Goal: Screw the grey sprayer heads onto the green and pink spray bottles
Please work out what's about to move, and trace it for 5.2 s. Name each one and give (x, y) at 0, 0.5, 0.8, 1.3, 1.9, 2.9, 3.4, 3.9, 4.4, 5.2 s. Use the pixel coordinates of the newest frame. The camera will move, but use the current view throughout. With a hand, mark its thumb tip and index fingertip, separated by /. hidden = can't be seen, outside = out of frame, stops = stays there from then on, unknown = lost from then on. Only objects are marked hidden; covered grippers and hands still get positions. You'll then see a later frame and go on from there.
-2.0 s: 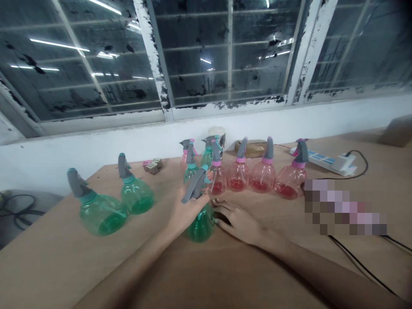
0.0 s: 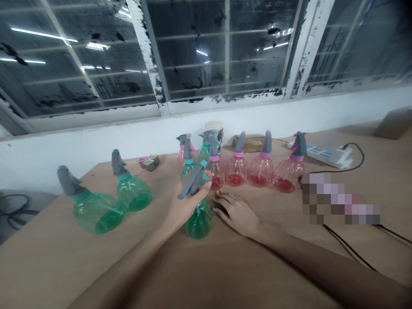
left hand: (210, 183)/(213, 176) (210, 184)/(213, 177) (211, 185)/(210, 181) (211, 183)/(210, 174) (209, 182)/(209, 170) (210, 185)/(207, 185) (208, 185)/(207, 179) (204, 190)/(208, 171) (207, 188)/(215, 179) (211, 186)/(210, 172)
right hand: (217, 210)/(214, 201) (217, 211)/(213, 201) (218, 211)/(214, 201) (218, 211)/(214, 201) (225, 203)/(218, 199) stops

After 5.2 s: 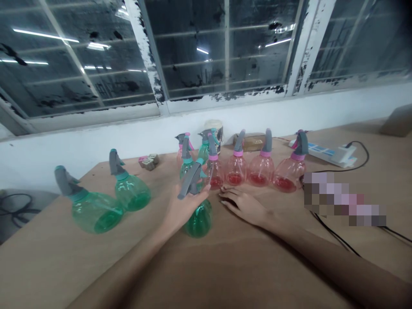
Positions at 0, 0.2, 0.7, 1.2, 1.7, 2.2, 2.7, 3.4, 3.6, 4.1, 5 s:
green spray bottle: (197, 208) (197, 206) (197, 207) (197, 208) (196, 207) (162, 196) (160, 178) stops
green spray bottle: (186, 167) (186, 167) (186, 167) (186, 167) (186, 167) (186, 167) (186, 167) (192, 170) (191, 174) (191, 204) (200, 203)
left hand: (209, 186)/(208, 172) (206, 187)/(206, 172) (204, 188)/(208, 177) (208, 185)/(206, 183) (206, 186)/(202, 173) (167, 173)/(152, 159) (165, 161)/(141, 148) (197, 166)/(183, 158) (197, 167)/(185, 162) (192, 188)/(174, 170) (203, 182)/(210, 175)

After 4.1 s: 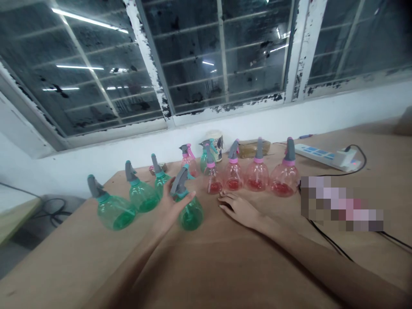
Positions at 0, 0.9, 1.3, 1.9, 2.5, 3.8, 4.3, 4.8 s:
green spray bottle: (189, 206) (195, 205) (200, 203) stops
left hand: (190, 192)/(176, 177) (199, 187)/(205, 181) (207, 184)/(211, 180) (210, 181)/(210, 180) (210, 183)/(209, 180) (211, 184)/(211, 181) (212, 184)/(212, 176) (212, 184)/(212, 177)

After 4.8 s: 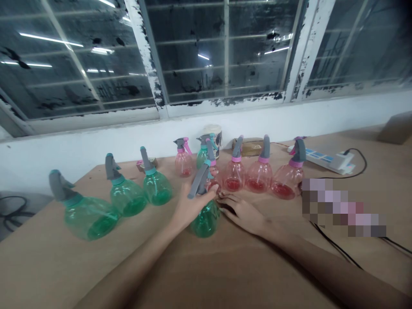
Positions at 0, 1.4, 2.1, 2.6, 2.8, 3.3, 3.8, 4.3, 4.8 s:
green spray bottle: (204, 209) (205, 212) (206, 213) (206, 212) (206, 212) (207, 211) (207, 213) (204, 209) (195, 202)
left hand: (216, 185)/(215, 177) (217, 187)/(209, 168) (221, 188)/(215, 187) (220, 187)/(215, 176) (220, 187)/(215, 177) (218, 190)/(219, 171) (220, 186)/(217, 186) (214, 185)/(204, 168) (201, 188)/(198, 188)

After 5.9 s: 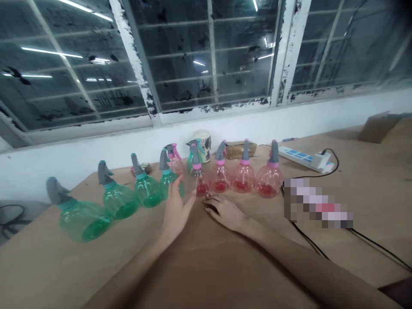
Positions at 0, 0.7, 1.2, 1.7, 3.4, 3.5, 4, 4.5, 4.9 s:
pink spray bottle: (199, 178) (196, 196) (197, 210) (197, 211) (192, 216) stops
left hand: (194, 192)/(184, 177) (201, 184)/(198, 186) (202, 196)/(192, 178) (197, 191)/(201, 183) (201, 193)/(201, 190) (202, 192)/(202, 188) (201, 190)/(201, 183) (196, 195)/(198, 185) (196, 194)/(199, 182)
right hand: (208, 209)/(203, 204) (209, 202)/(213, 190) (194, 235)/(200, 204) (198, 234)/(201, 204) (209, 210)/(205, 203) stops

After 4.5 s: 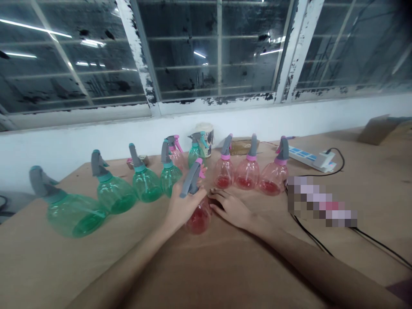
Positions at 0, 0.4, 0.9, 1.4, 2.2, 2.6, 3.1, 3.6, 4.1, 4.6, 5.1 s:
left hand: (201, 190)/(203, 180) (201, 189)/(204, 176) (202, 188)/(206, 177) (206, 185)/(205, 177) (202, 188)/(207, 178) (208, 186)/(207, 176) (206, 185)/(205, 177) (205, 184)/(201, 169) (206, 185)/(204, 171) (207, 185)/(204, 181) (207, 184)/(204, 171)

